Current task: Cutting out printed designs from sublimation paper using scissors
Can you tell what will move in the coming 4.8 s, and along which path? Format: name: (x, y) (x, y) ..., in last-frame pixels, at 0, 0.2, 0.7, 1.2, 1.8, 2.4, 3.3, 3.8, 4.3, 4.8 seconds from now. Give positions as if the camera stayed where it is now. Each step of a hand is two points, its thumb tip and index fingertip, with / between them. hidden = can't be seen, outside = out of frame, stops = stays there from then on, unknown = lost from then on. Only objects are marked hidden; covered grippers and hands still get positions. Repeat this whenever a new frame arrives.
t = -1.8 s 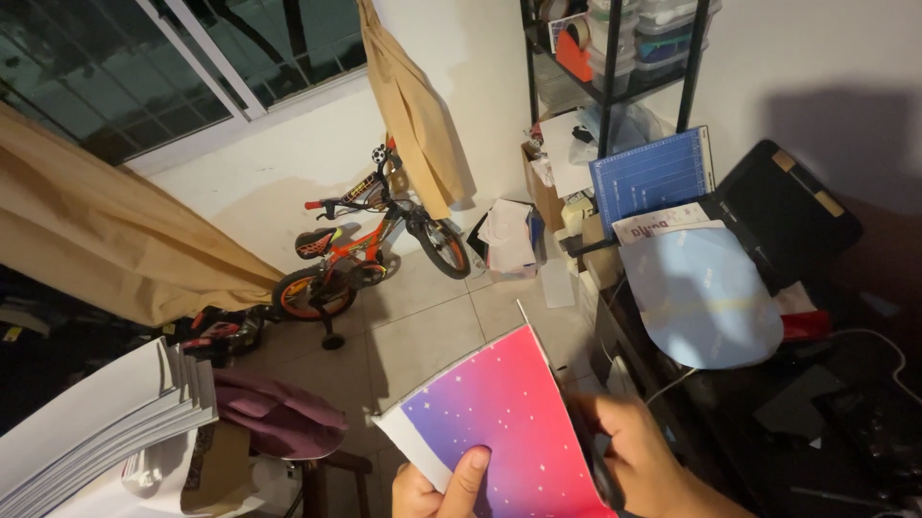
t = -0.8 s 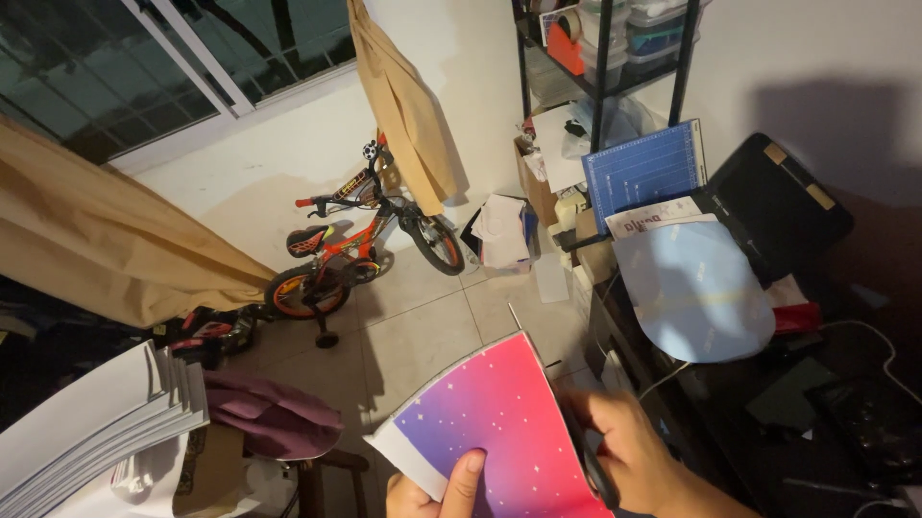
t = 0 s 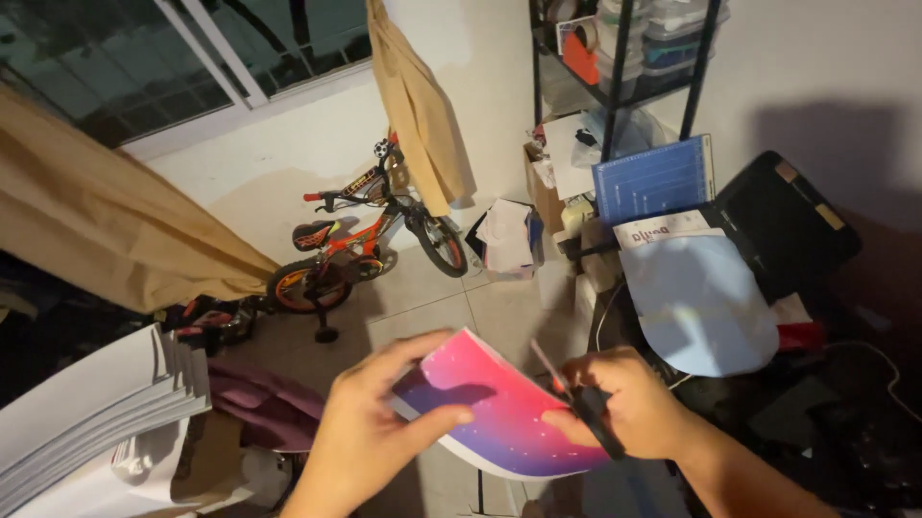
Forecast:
pink and purple starry printed paper: (497, 410) (522, 464) (512, 487) (516, 495) (518, 503) (518, 507) (524, 510) (540, 496) (534, 421) (419, 347)
black and orange scissors: (581, 403) (574, 386) (583, 470) (579, 468) (588, 473) (592, 471) (582, 468) (590, 422) (566, 356) (598, 340)
left hand: (471, 413)/(454, 340) (494, 408)/(499, 408) (508, 439)/(518, 440) (512, 440)/(515, 454) (519, 442)/(518, 460) (501, 432)/(491, 485) (521, 444)/(502, 488) (521, 431)/(483, 472) (488, 392)/(492, 413) (445, 382)/(446, 427)
right hand: (542, 420)/(565, 410) (574, 459)/(577, 413) (548, 510)/(566, 493) (551, 514)/(554, 497) (574, 509)/(581, 493) (600, 496)/(605, 496) (573, 514)/(583, 508) (593, 471)/(592, 469) (544, 384)/(546, 376) (534, 380)/(537, 371)

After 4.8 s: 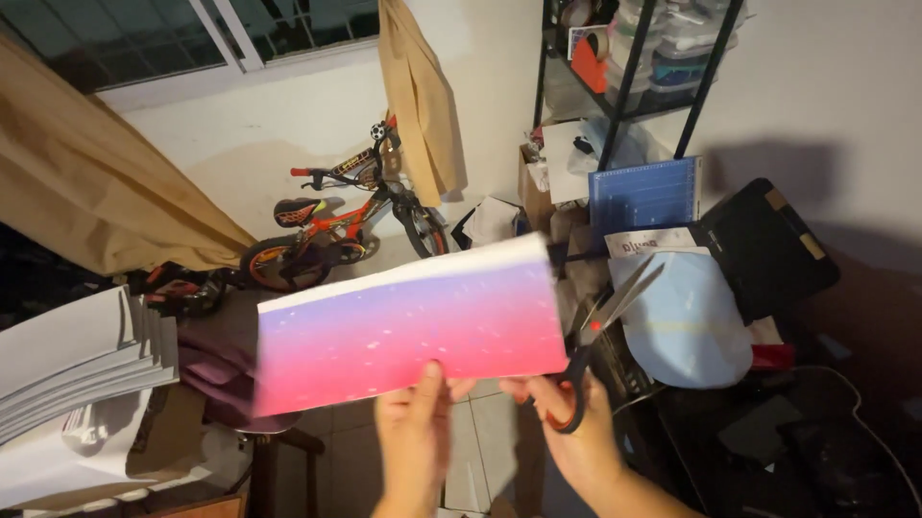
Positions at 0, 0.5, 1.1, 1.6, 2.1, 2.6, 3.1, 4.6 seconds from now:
pink and purple starry printed paper: (412, 331) (449, 344) (361, 326) (357, 323) (350, 317) (354, 331) (375, 340) (375, 338)
black and orange scissors: (591, 340) (578, 354) (520, 455) (518, 452) (520, 445) (518, 451) (531, 461) (551, 475)
left hand: (436, 369)/(434, 414) (434, 376)/(320, 328) (407, 403)/(334, 335) (408, 400)/(335, 338) (410, 406)/(331, 347) (411, 426)/(327, 365) (435, 438)/(358, 376) (440, 435)/(372, 366)
right hand: (524, 374)/(527, 365) (504, 394)/(505, 373) (517, 499)/(502, 486) outside/(502, 484) (508, 515)/(525, 489) (508, 512)/(521, 495) (510, 490)/(498, 432) (516, 482)/(498, 475)

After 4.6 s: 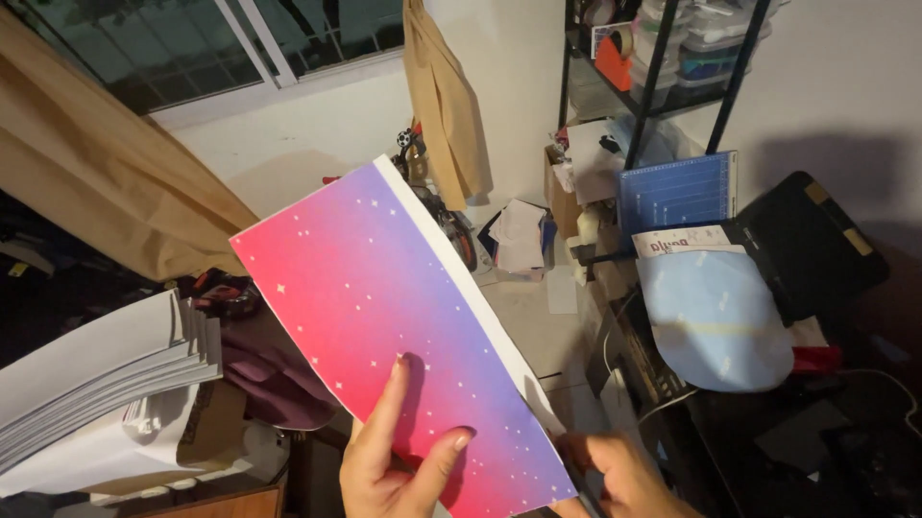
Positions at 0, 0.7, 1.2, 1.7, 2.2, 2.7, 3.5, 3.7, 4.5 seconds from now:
pink and purple starry printed paper: (401, 338) (407, 353) (423, 357) (434, 366) (439, 386) (440, 384) (476, 397) (475, 397) (489, 398)
black and orange scissors: (575, 478) (583, 480) (589, 488) (591, 489) (589, 485) (586, 477) (587, 462) (588, 461) (588, 445)
left hand: (463, 434)/(398, 365) (482, 453)/(414, 390) (493, 472)/(425, 398) (495, 474)/(437, 400) (466, 441)/(409, 381) (468, 438)/(412, 380) (506, 464)/(462, 401) (505, 459)/(466, 401) (518, 469)/(485, 403)
right hand: (539, 483)/(522, 476) (540, 500)/(516, 457) (549, 481)/(522, 450) (546, 480)/(519, 447) (555, 498)/(532, 463) (565, 489)/(534, 443) (548, 477)/(511, 439) (548, 468)/(522, 431) (567, 453)/(538, 433)

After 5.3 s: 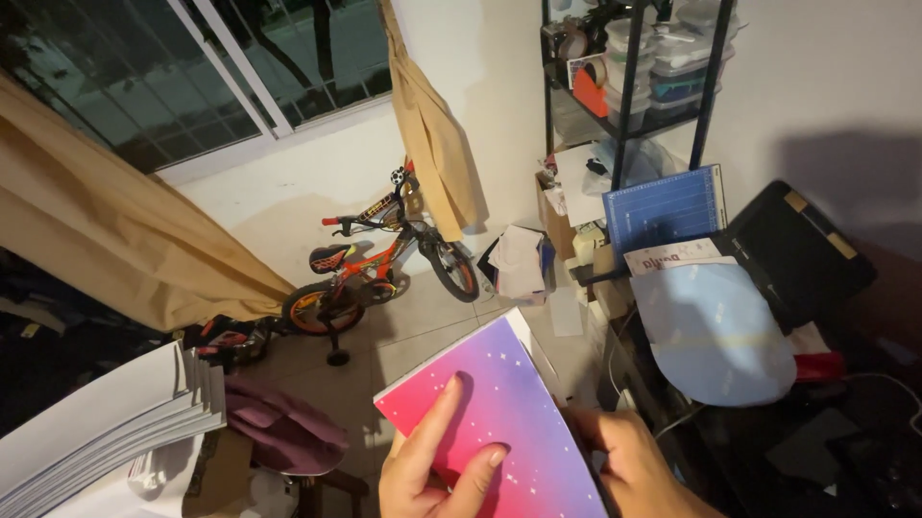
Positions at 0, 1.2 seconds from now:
pink and purple starry printed paper: (493, 420) (514, 437)
left hand: (500, 450)/(450, 387) (529, 467)/(489, 398)

